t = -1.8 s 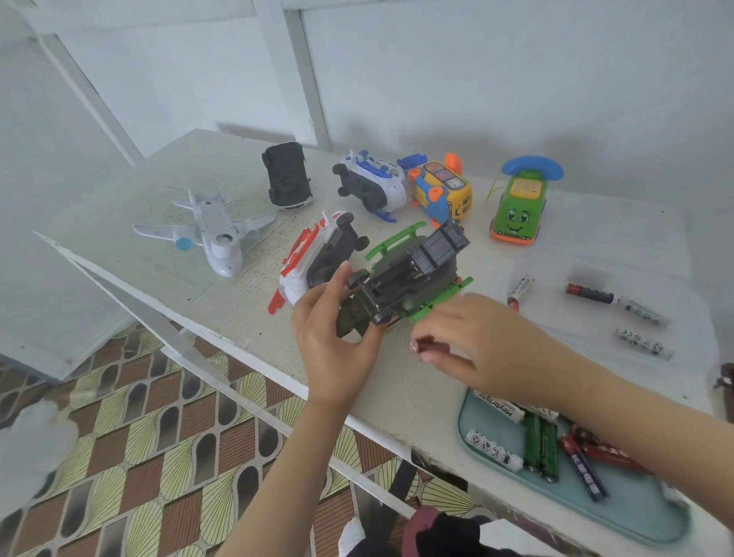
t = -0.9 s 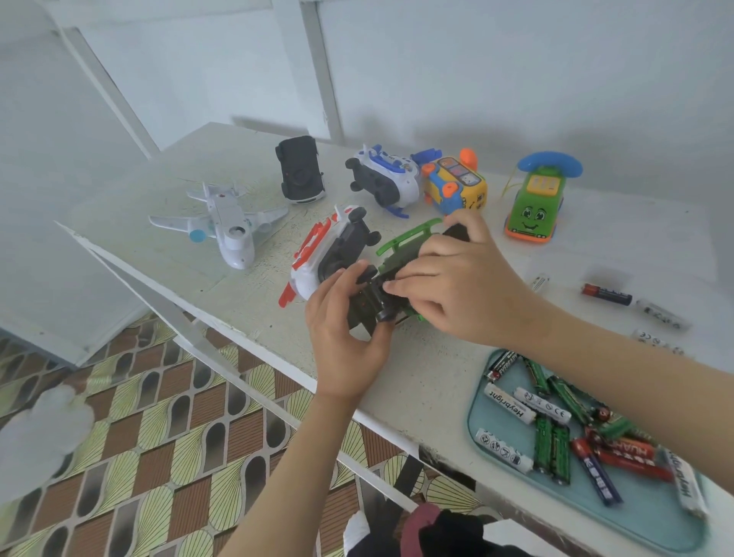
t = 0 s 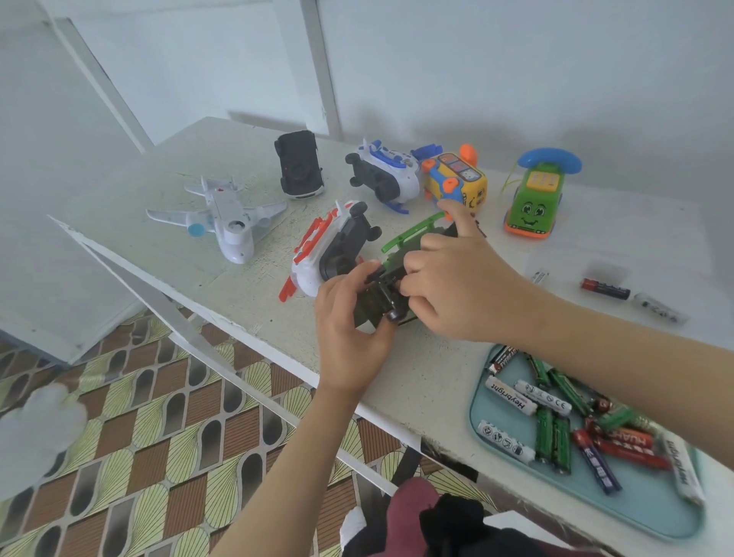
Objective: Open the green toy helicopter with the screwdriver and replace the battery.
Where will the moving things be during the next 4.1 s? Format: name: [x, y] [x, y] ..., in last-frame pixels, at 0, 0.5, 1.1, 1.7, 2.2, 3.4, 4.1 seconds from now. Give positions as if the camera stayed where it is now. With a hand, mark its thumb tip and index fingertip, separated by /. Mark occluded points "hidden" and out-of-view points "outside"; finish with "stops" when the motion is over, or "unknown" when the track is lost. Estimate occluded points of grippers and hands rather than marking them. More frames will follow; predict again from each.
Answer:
green toy helicopter: [399, 276] [420, 272] [419, 268] [401, 280] [402, 285] [422, 272] [423, 273]
white battery: [510, 395] [487, 352] [457, 296] [415, 259] [403, 258] [415, 279] [417, 280]
black battery: [501, 358] [501, 358] [501, 358] [501, 358] [501, 358] [505, 352] [461, 320]
right hand: [416, 277]/[431, 296] [472, 349]/[478, 348] [455, 292]/[466, 311] [413, 261]/[411, 242] [410, 261]/[394, 250] [486, 354]/[483, 355] [462, 319]/[442, 318]

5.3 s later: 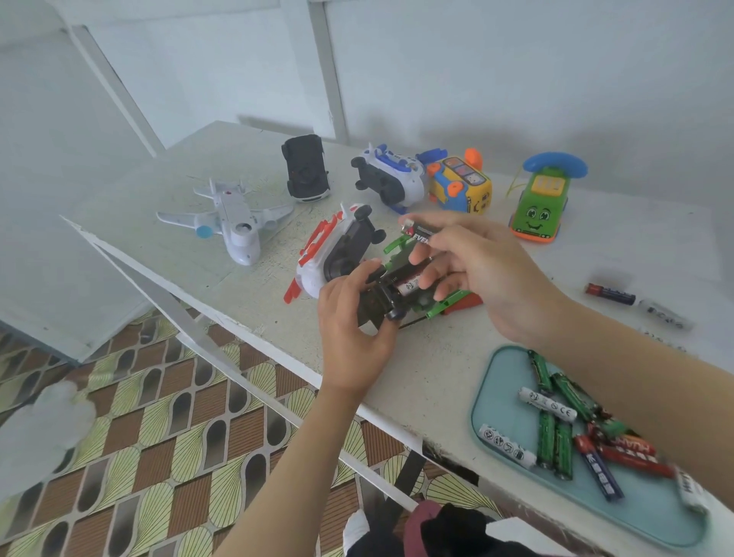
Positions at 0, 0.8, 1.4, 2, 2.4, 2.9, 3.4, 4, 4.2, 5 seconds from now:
green toy helicopter: [406, 283] [406, 284] [406, 275] [411, 271] [415, 272] [413, 266] [407, 265] [403, 262] [398, 272] [409, 282]
red-handled screwdriver: [455, 306] [455, 306] [455, 306] [455, 306] [455, 306] [455, 306] [455, 306] [444, 309] [433, 274] [415, 236]
black battery: [419, 232] [410, 247] [407, 269] [403, 270] [410, 267] hidden hidden hidden hidden hidden
left hand: [391, 313]/[375, 263] [395, 312]/[378, 262] [393, 311]/[375, 262] [394, 307]/[374, 259] [397, 307]/[374, 261] [393, 307]/[376, 262] [399, 298]/[355, 259] [393, 296]/[344, 257] [397, 301]/[360, 260] [397, 310]/[371, 268]
right hand: [427, 238]/[403, 215] [408, 249]/[402, 242] [423, 255]/[438, 266] [433, 302]/[422, 268] [456, 253]/[474, 223] [430, 299]/[396, 282] [488, 271]/[494, 273] [456, 306]/[467, 294] [424, 281]/[433, 267] [428, 226]/[419, 195]

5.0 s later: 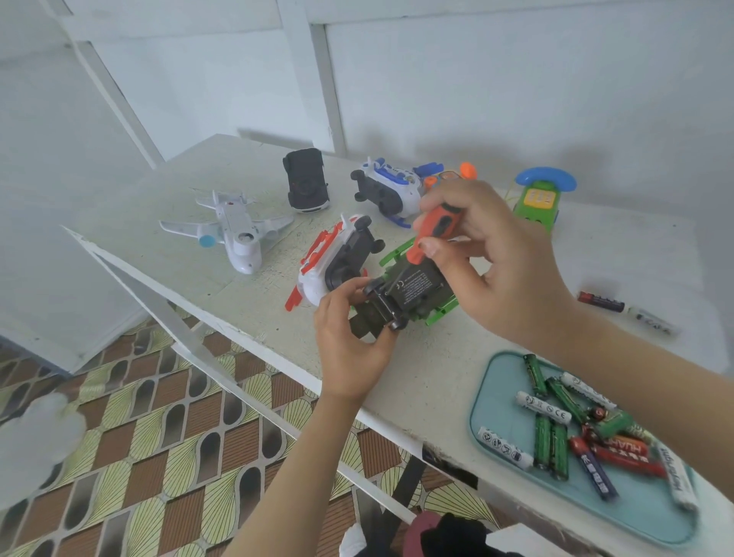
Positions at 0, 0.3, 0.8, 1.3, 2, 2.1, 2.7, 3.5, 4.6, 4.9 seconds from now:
red-handled screwdriver: [427, 239] [416, 250] [424, 244] [424, 240] [402, 245] [410, 245] [416, 236] [423, 239] [417, 236] [475, 208]
right hand: [428, 235]/[420, 206] [424, 243]/[409, 220] [402, 236]/[395, 210] [407, 201]/[401, 166] [395, 210]/[386, 151] [394, 206]/[387, 163] [420, 176]/[422, 140] [412, 194]/[402, 174] [398, 220]/[387, 173] [477, 211]/[476, 158]

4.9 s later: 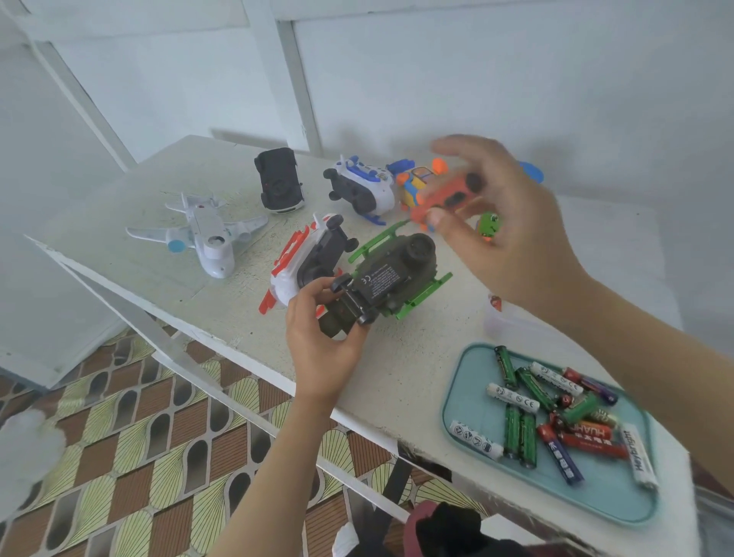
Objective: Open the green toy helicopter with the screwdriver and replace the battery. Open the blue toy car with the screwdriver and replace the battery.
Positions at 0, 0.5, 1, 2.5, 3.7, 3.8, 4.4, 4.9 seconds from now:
green toy helicopter: [388, 278] [387, 277] [387, 276] [505, 188] [450, 182] [449, 180] [434, 178] [434, 156]
blue and yellow toy car: [422, 187] [422, 187] [422, 187] [426, 189] [289, 88] [278, 99] [273, 125] [293, 118]
red-handled screwdriver: [436, 203] [460, 331] [455, 333] stops
left hand: [370, 311]/[339, 276] [369, 309]/[337, 276] [371, 307]/[344, 270] [422, 198]/[450, 170] [276, 94]/[273, 98] [266, 106]/[264, 110] [260, 133]/[258, 135] [282, 149]/[286, 138]
right hand: [436, 207]/[432, 153] [458, 353]/[445, 335] [431, 346]/[442, 325] [531, 168]/[498, 164] [428, 194]/[473, 175] [423, 189]/[474, 173] [405, 183]/[449, 171] [367, 156]/[394, 148]

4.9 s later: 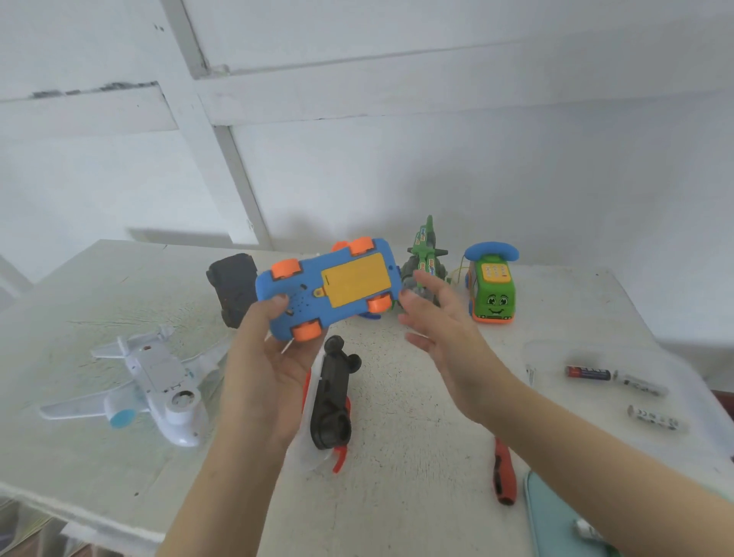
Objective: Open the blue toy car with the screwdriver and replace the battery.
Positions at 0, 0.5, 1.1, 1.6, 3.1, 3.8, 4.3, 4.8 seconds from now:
blue and yellow toy car: [329, 287] [427, 326] [430, 427] [424, 417] [414, 419] [415, 419] [422, 415] [425, 422]
red-handled screwdriver: [503, 469] [503, 469] [503, 469] [503, 469] [449, 381] [449, 386] [447, 398] [446, 397]
left hand: [288, 298]/[292, 286] [438, 399]/[388, 347] [499, 486]/[396, 381] [470, 450]/[437, 392] [457, 467]/[396, 410] [471, 467]/[379, 403] [462, 463]/[402, 404] [456, 450]/[408, 424]
right hand: [392, 291]/[406, 269] [438, 311]/[435, 286] [414, 405]/[416, 371] [478, 423]/[462, 425] [468, 371]/[458, 353] [469, 374]/[456, 355] [469, 393]/[437, 372] [452, 394]/[434, 353]

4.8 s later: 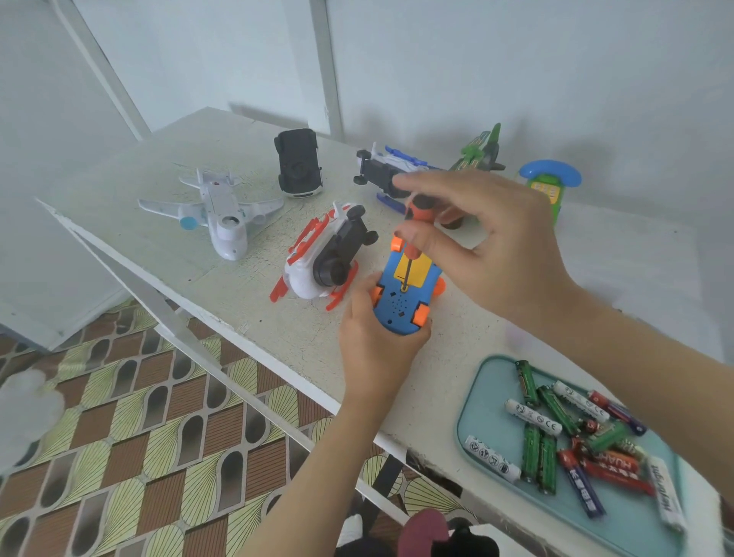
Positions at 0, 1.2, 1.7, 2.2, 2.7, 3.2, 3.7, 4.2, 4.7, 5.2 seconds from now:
blue and yellow toy car: [407, 287] [410, 284] [408, 281] [413, 283] [403, 294] [399, 285] [391, 276] [393, 278] [395, 274] [398, 280]
red-handled screwdriver: [414, 239] [424, 247] [429, 236] [432, 246] [418, 247] [405, 237] [388, 239] [377, 228] [389, 227] [375, 228]
left hand: [426, 316]/[389, 278] [428, 317]/[387, 277] [425, 319]/[389, 280] [427, 321]/[393, 278] [436, 324]/[384, 281] [412, 314]/[380, 269] [402, 311]/[374, 268] stops
right hand: [406, 214]/[403, 176] [409, 206]/[410, 181] [446, 205]/[416, 188] [435, 206]/[428, 183] [404, 228]/[402, 185] [419, 219]/[405, 185] [393, 213]/[393, 198] [377, 205]/[378, 184] [413, 194]/[393, 176] [385, 180]/[379, 160]

